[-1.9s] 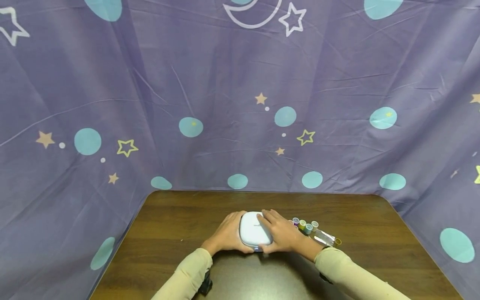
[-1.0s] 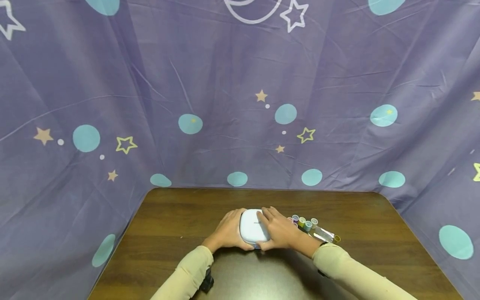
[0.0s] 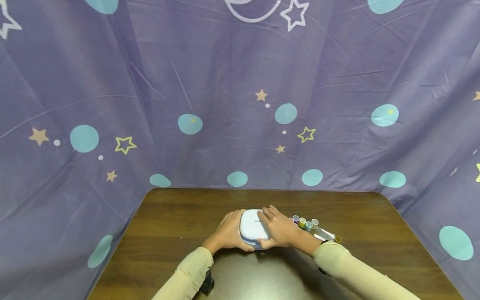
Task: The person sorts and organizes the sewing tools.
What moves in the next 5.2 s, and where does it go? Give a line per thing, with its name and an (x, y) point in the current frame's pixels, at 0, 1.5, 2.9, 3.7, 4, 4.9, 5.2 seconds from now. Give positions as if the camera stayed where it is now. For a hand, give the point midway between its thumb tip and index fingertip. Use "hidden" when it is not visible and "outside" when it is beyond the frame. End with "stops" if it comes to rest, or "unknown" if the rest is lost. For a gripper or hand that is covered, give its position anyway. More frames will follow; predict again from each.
white sewing box with hinged lid: (254, 228) (256, 228) (259, 217) stops
right hand: (252, 226) (253, 223) (259, 188) (271, 181) (273, 182) (259, 220) (260, 228)

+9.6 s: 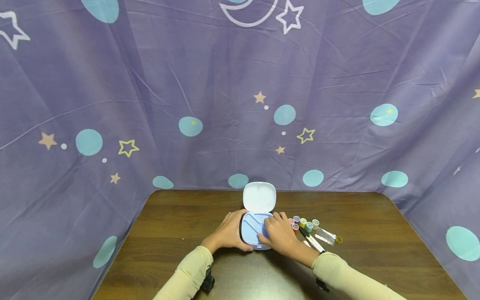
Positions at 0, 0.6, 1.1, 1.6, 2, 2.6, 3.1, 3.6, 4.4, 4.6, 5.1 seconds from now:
light blue insert tray: (257, 228) (257, 229) (257, 229) (257, 229) (257, 229) (257, 228) (258, 226) (268, 220) (298, 212) (307, 209) (320, 206)
right hand: (258, 232) (258, 231) (259, 231) (258, 231) (258, 231) (258, 231) (260, 228) (269, 224) (299, 215) (308, 212) (321, 210)

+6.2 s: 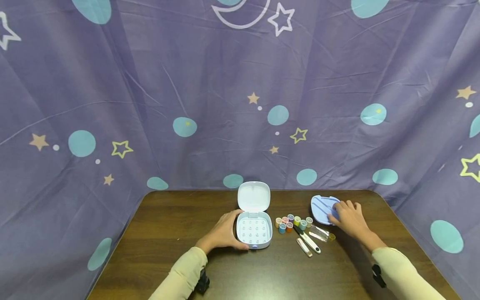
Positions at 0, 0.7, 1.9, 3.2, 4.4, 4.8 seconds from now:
right hand: (326, 212) (321, 215) (319, 214) (319, 214) (308, 207) (305, 217)

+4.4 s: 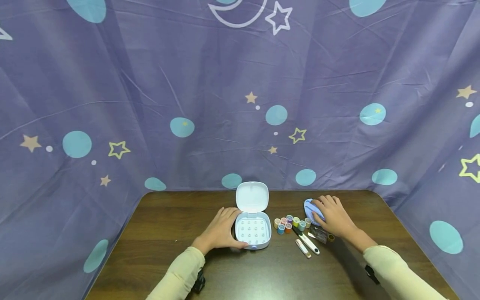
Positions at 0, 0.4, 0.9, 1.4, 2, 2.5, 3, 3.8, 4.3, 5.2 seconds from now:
grey-beige thread spool: (307, 223) (307, 223) (307, 223) (307, 223) (308, 222) (308, 222) (308, 222) (307, 218) (302, 212) (280, 209)
right hand: (307, 208) (304, 218) (303, 221) (303, 221) (302, 222) (302, 222) (302, 222) (303, 218) (296, 212) (274, 209)

